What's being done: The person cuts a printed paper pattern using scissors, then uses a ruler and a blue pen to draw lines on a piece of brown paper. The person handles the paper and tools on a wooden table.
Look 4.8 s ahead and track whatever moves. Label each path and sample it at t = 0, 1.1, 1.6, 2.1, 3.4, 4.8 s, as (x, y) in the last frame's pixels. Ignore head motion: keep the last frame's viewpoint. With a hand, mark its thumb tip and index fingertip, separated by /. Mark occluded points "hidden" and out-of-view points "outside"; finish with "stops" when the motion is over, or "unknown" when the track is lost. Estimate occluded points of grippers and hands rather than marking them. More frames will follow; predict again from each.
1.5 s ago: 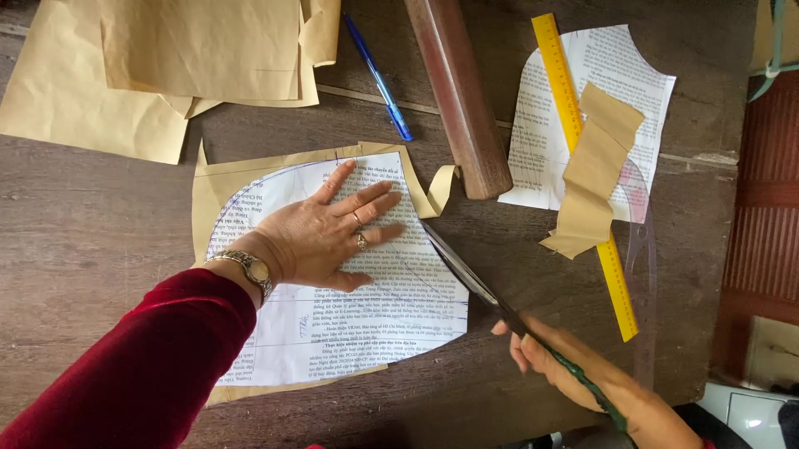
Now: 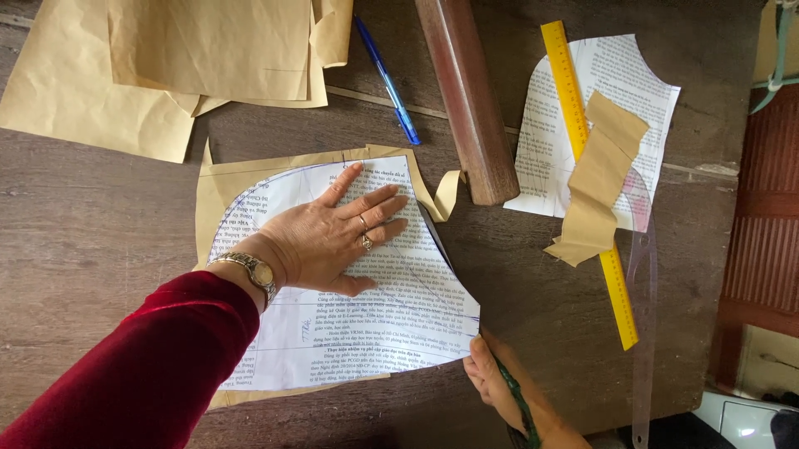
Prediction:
green-handled scissors: (489, 352) (492, 362) (486, 351) (484, 350) (465, 345) (442, 304)
large printed paper pattern: (350, 281) (348, 281) (347, 280) (346, 280) (335, 280) (332, 283)
right hand: (471, 337)/(447, 350) (473, 335)/(480, 384) (463, 324)/(436, 347) (460, 324)/(474, 356) (448, 324)/(462, 374) (439, 311)/(423, 334)

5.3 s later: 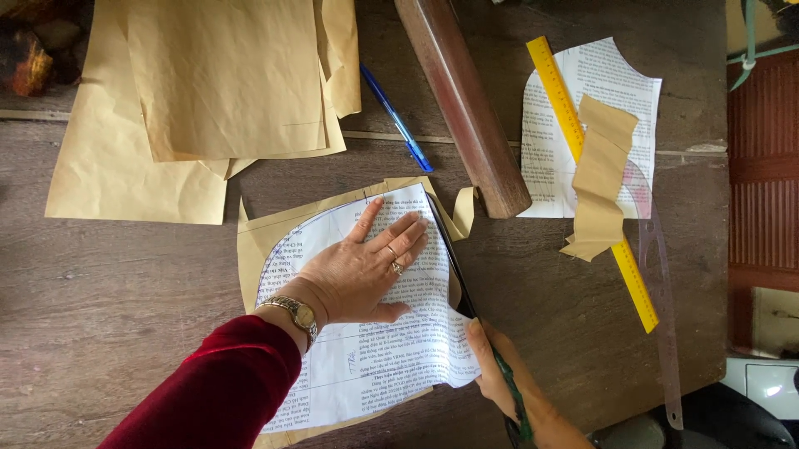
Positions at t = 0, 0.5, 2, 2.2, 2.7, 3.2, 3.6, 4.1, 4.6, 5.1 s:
green-handled scissors: (471, 312) (466, 307) (466, 295) (469, 289) (545, 226) (466, 246) (469, 241) (470, 246) stops
large printed paper pattern: (367, 312) (366, 312) (365, 313) (366, 316) (382, 315) (384, 307) (373, 304) (372, 301) (382, 315) (384, 307)
curled brown paper strip: (463, 212) (463, 212) (463, 212) (463, 212) (528, 163) (513, 191) stops
left hand: (410, 314)/(426, 236) (410, 313)/(426, 236) (410, 316)/(425, 235) (411, 317)/(423, 237) (419, 313)/(434, 238) (410, 304)/(434, 240) (405, 300)/(407, 285) (374, 385)/(437, 336) (390, 395)/(445, 349) (363, 381)/(427, 350)
right hand: (472, 320)/(467, 353) (467, 329)/(468, 335) (466, 297)/(450, 325) (467, 296)/(470, 332) (536, 243)/(549, 262) (453, 277)/(462, 278) (449, 272)/(461, 272) (451, 273)/(460, 271) (454, 273)/(465, 275) (457, 274)/(467, 277)

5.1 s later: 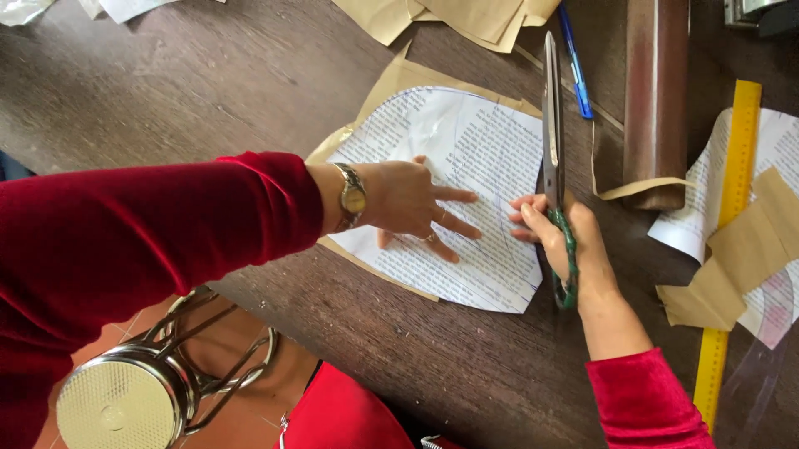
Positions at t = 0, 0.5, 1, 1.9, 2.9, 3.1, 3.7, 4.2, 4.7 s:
green-handled scissors: (554, 190) (591, 245) (586, 388) (554, 348) stops
left hand: (384, 242)/(450, 261) (368, 239)/(452, 266) (390, 228)/(460, 268) (380, 240)/(461, 269) (384, 238)/(462, 271) (378, 241)/(462, 272) stops
right hand: (524, 205)/(530, 219) (546, 252)/(546, 285) (612, 422)/(591, 407) (550, 365)/(574, 379) (550, 366)/(578, 378) (551, 366)/(576, 380) (550, 368)/(572, 379) (546, 366)/(566, 377) (548, 367)/(574, 380)

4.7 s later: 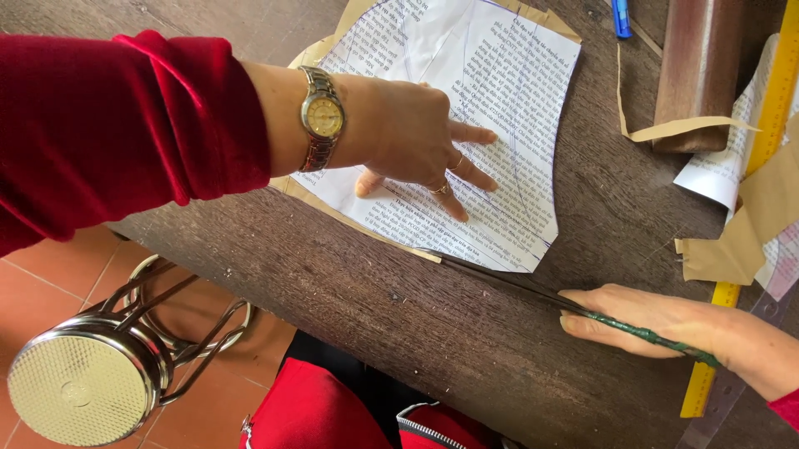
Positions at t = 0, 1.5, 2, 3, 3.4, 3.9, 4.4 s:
green-handled scissors: (564, 303) (576, 320) (550, 301) (544, 304) (544, 303) (548, 307) (534, 302)
left hand: (365, 181)/(468, 221) (366, 186)/(472, 220) (369, 181)/(470, 220) (363, 190)/(469, 222) (364, 190)/(471, 221) (364, 182)/(470, 219) (374, 168)/(468, 219)
right hand: (560, 324)/(586, 336) (590, 326)/(582, 367) (546, 317)/(601, 332) (541, 322)/(573, 335) (536, 322)/(566, 332) (551, 327)/(545, 335) (528, 320)/(559, 335)

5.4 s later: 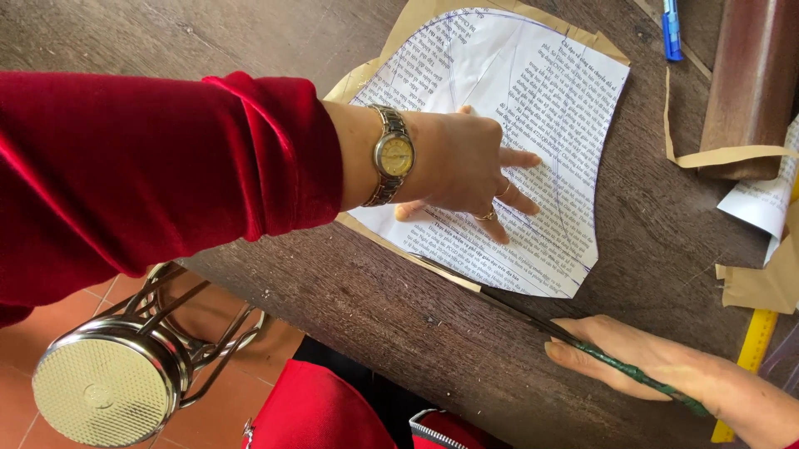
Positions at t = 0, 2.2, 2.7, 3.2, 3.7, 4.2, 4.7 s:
green-handled scissors: (557, 331) (522, 341) (522, 349) (504, 333) (501, 328) (484, 322) (477, 324)
left hand: (402, 210)/(509, 246) (392, 211)/(487, 237) (383, 190)/(470, 235) (370, 187)/(476, 233) (372, 184)/(474, 233) (371, 184)/(476, 234) (366, 188)/(476, 231)
right hand: (544, 348)/(581, 359) (585, 385)/(524, 384) (586, 396)/(525, 394) (499, 353)/(502, 345) (481, 341)/(523, 361) (467, 338)/(504, 359) (457, 341)/(496, 361)

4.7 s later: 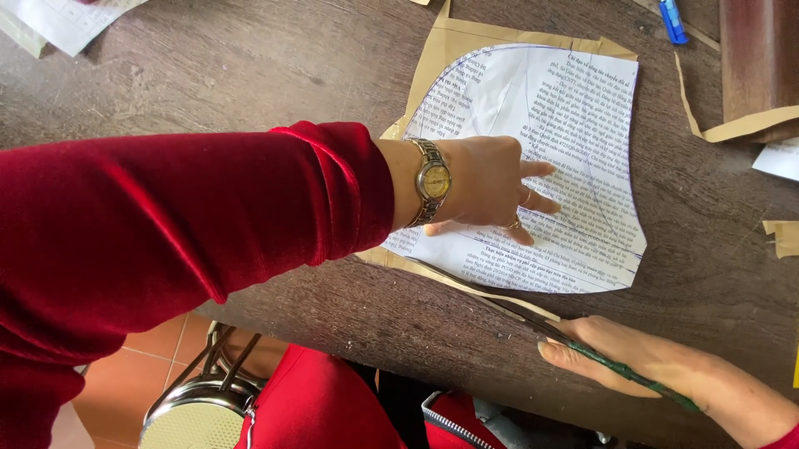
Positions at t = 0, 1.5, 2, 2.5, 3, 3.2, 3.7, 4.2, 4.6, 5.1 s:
green-handled scissors: (549, 331) (525, 320) (524, 319) (512, 313) (508, 311) (505, 305) (504, 307) (498, 307) (485, 303) (603, 375)
left hand: (422, 232)/(530, 247) (426, 228)/(527, 243) (459, 188)/(520, 246) (450, 202)/(523, 242) (453, 192)/(519, 241) (452, 197)/(523, 243) (451, 198)/(522, 242) (451, 199)/(523, 243) (448, 198)/(521, 242) (455, 208)/(518, 242)
right hand: (535, 350)/(577, 361) (507, 335)/(540, 348) (503, 333)/(549, 343) (498, 330)/(509, 349) (499, 330)/(513, 346) (499, 328)/(515, 345) (491, 324)/(530, 338) (498, 326)/(494, 333) (468, 320)/(496, 344) (634, 429)/(601, 389)

